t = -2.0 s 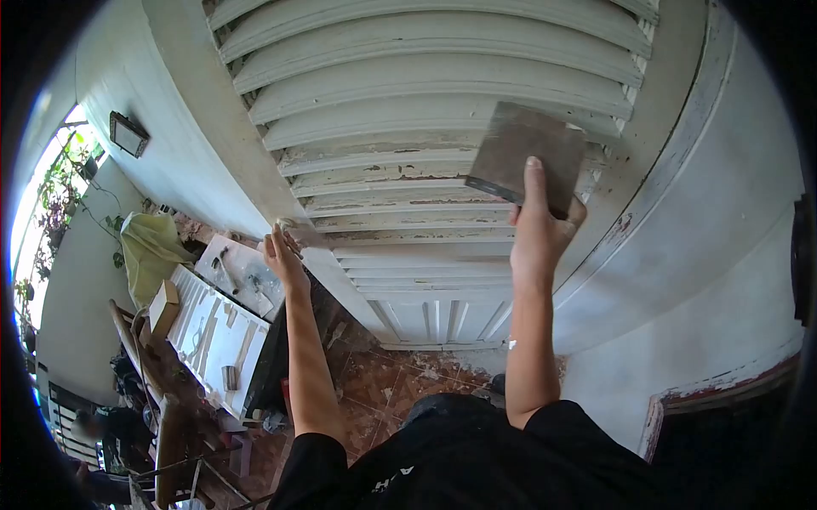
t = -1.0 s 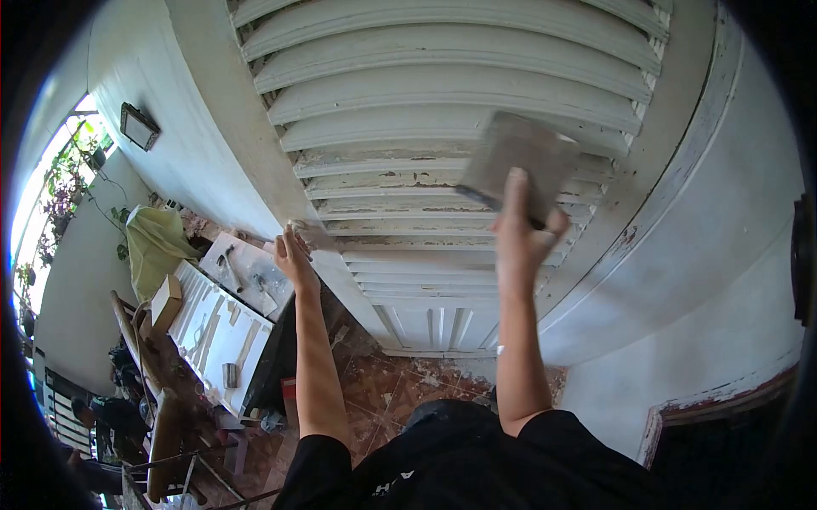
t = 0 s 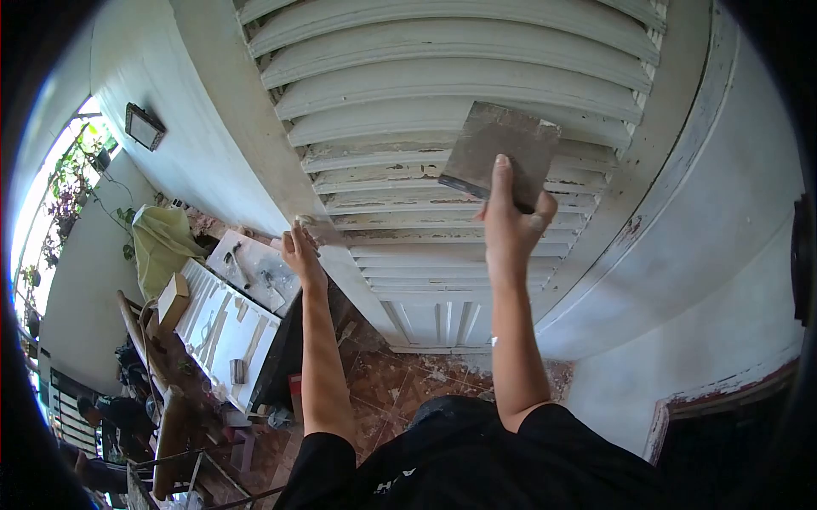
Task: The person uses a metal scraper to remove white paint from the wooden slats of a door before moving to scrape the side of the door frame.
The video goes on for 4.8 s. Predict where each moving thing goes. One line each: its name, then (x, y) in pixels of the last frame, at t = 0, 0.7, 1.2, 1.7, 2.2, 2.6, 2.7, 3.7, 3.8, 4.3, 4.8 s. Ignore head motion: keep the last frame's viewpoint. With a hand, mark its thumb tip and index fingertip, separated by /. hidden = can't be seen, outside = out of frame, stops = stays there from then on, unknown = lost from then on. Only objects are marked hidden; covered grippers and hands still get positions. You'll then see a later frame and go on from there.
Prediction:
square metal scraper: (500, 156) (571, 182) (554, 257) (466, 372) (462, 381) (448, 400) (450, 398) (448, 389) (452, 389) (477, 370) (518, 276)
left hand: (292, 224)/(303, 234) (297, 225)/(305, 243) (291, 238)/(298, 247) (416, 407)/(429, 375) (447, 406)/(440, 396) (438, 425)/(429, 417) (439, 424)/(429, 417) (433, 415)/(423, 408) (434, 414)/(424, 407) (457, 390)/(448, 382) (501, 295)/(480, 283)
right hand: (499, 162)/(515, 180) (572, 211)/(578, 187) (565, 259)/(577, 263) (476, 363)/(484, 345) (498, 344)/(489, 341) (497, 321)/(502, 338) (493, 328)/(499, 347) (485, 339)/(487, 350) (481, 344)/(477, 352) (487, 367)/(471, 327) (531, 276)/(537, 219)

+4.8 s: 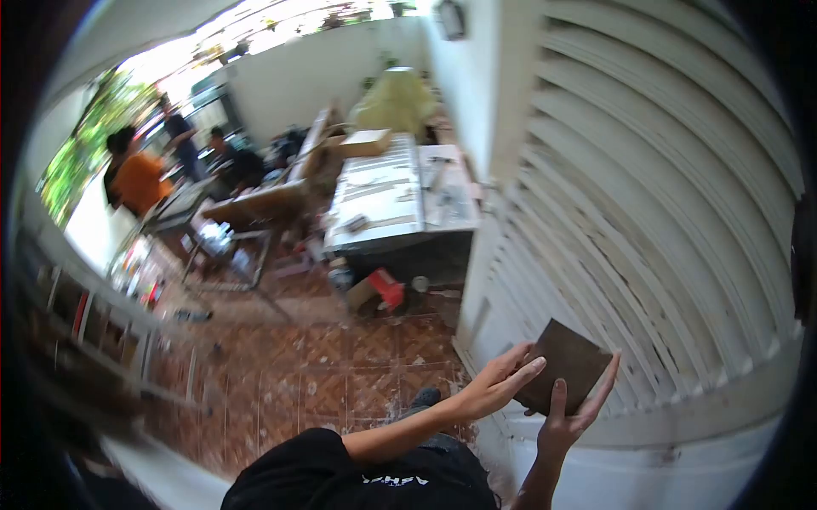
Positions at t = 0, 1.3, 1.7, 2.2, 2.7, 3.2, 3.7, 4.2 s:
square metal scraper: (563, 370) (684, 333) (688, 337) (683, 333) (682, 331) (685, 330) (692, 334) (678, 317)
left hand: (539, 364)/(541, 346) (666, 306)/(657, 323) (669, 307)/(659, 323) (665, 301)/(666, 318) (663, 298)/(657, 318) (667, 297)/(665, 304) (663, 287)/(661, 302) (652, 273)/(654, 278)
right hand: (567, 378)/(619, 354) (686, 343)/(729, 355) (691, 345)/(730, 354) (686, 344)/(730, 357) (687, 343)/(730, 352) (690, 337)/(733, 341) (698, 339)/(738, 343) (680, 317)/(727, 327)

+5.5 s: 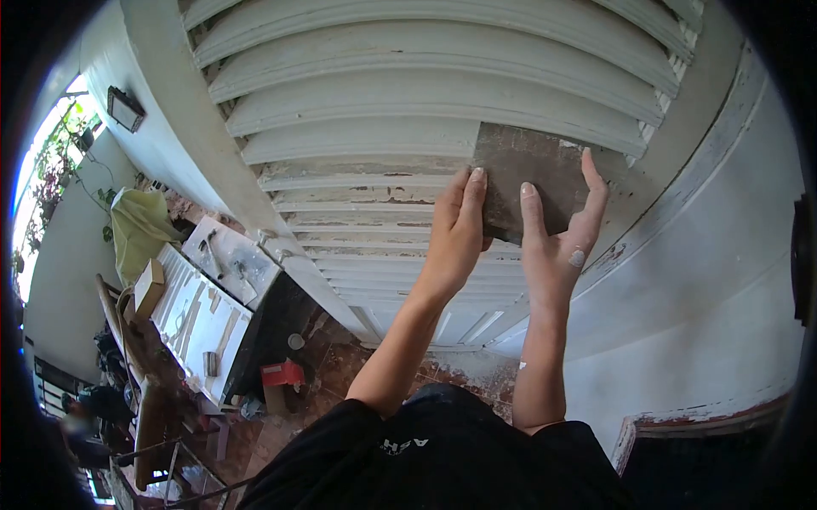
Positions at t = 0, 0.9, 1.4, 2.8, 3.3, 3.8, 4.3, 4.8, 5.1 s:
square metal scraper: (530, 185) (519, 184) (505, 180) (461, 254) (444, 275) (461, 264) (441, 274) (465, 265) (500, 243)
left hand: (480, 173)/(484, 170) (469, 175)/(474, 172) (451, 172)/(461, 170) (411, 249)/(440, 245) (398, 273)/(414, 277) (404, 276)/(416, 281) (360, 271)/(401, 276) (414, 281)/(428, 265) (448, 247)/(462, 243)
right hand: (535, 189)/(585, 157) (523, 191)/(575, 157) (509, 185)/(563, 152) (434, 294)/(463, 240) unknown

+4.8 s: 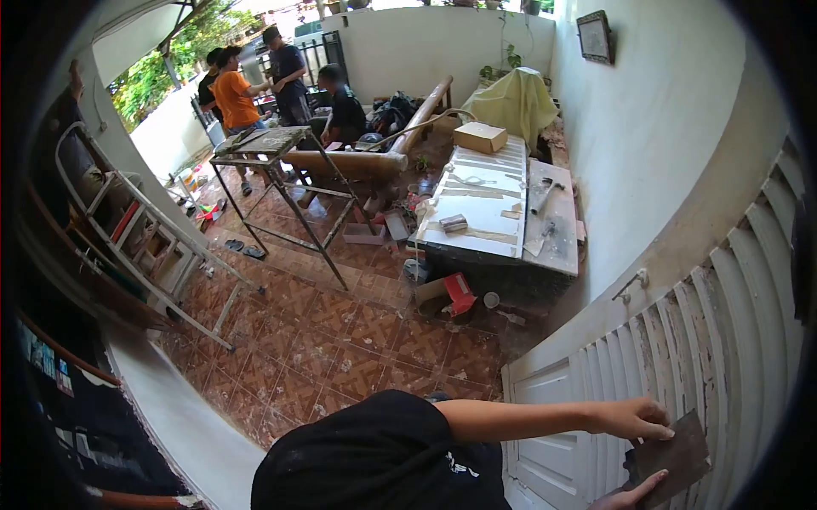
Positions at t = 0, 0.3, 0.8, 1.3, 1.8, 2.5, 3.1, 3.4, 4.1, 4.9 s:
square metal scraper: (670, 460) (687, 476) (718, 482) (726, 465) (723, 469) (723, 472) (723, 465) (722, 473) (725, 468) (727, 456)
left hand: (667, 433)/(667, 433) (694, 445)/(687, 451) (728, 452)/(711, 471) (734, 438)/(715, 459) (733, 437)/(711, 455) (729, 445)/(712, 463) (731, 433)/(716, 452) (732, 438)/(714, 457) (735, 436)/(719, 455) (734, 422)/(723, 440)
right hand: (662, 471)/(675, 462) (676, 487)/(682, 476) (715, 479)/(709, 468) (722, 460)/(714, 454) (718, 462)/(709, 454) (723, 464)/(717, 456) (717, 452)/(714, 451) (721, 460)/(718, 452) (726, 462)/(712, 449) (726, 442)/(724, 435)

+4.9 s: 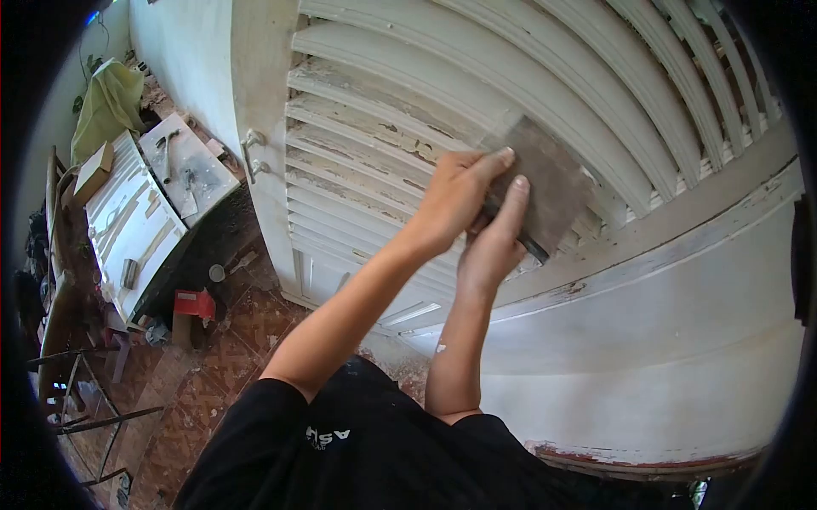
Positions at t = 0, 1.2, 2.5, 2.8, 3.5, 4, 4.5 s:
square metal scraper: (540, 186) (522, 177) (512, 170) (489, 152) (468, 144) (480, 146) (497, 154)
left hand: (506, 154)/(511, 178) (492, 147)/(498, 175) (475, 135)/(478, 165) (448, 124)/(456, 155) (426, 114)/(440, 141) (437, 113)/(448, 137) (458, 119)/(469, 145)
right hand: (520, 180)/(506, 171) (514, 170)/(497, 160) (500, 160)/(487, 151) (475, 152)/(466, 145) (443, 139)/(451, 134) (455, 138)/(462, 134) (476, 143)/(472, 134)

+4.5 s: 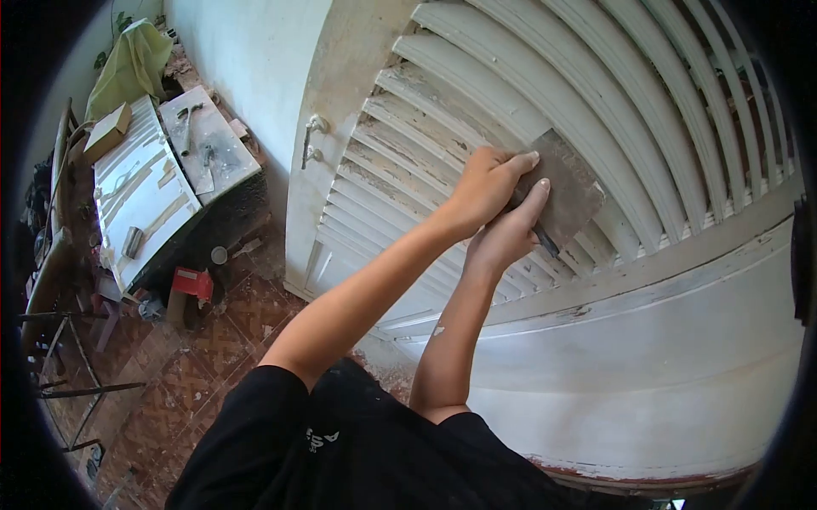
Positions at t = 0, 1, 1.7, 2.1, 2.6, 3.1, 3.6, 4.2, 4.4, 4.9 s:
square metal scraper: (558, 190) (562, 194) (539, 167) (527, 162) (517, 151) (526, 158) (538, 177) (514, 163) (519, 174) (529, 176)
left hand: (535, 155)/(533, 177) (537, 156)/(532, 181) (511, 134)/(512, 159) (499, 130)/(499, 153) (484, 115)/(490, 139) (497, 120)/(496, 147) (517, 134)/(512, 160) (490, 122)/(489, 145) (500, 127)/(497, 149) (507, 132)/(501, 153)
right hand: (548, 179)/(535, 167) (545, 176)/(539, 171) (521, 158)/(516, 153) (508, 151)/(501, 147) (492, 139)/(493, 135) (508, 143)/(495, 136) (523, 162)/(506, 150) (487, 148)/(493, 145) (493, 157)/(487, 150) (509, 156)/(496, 149)

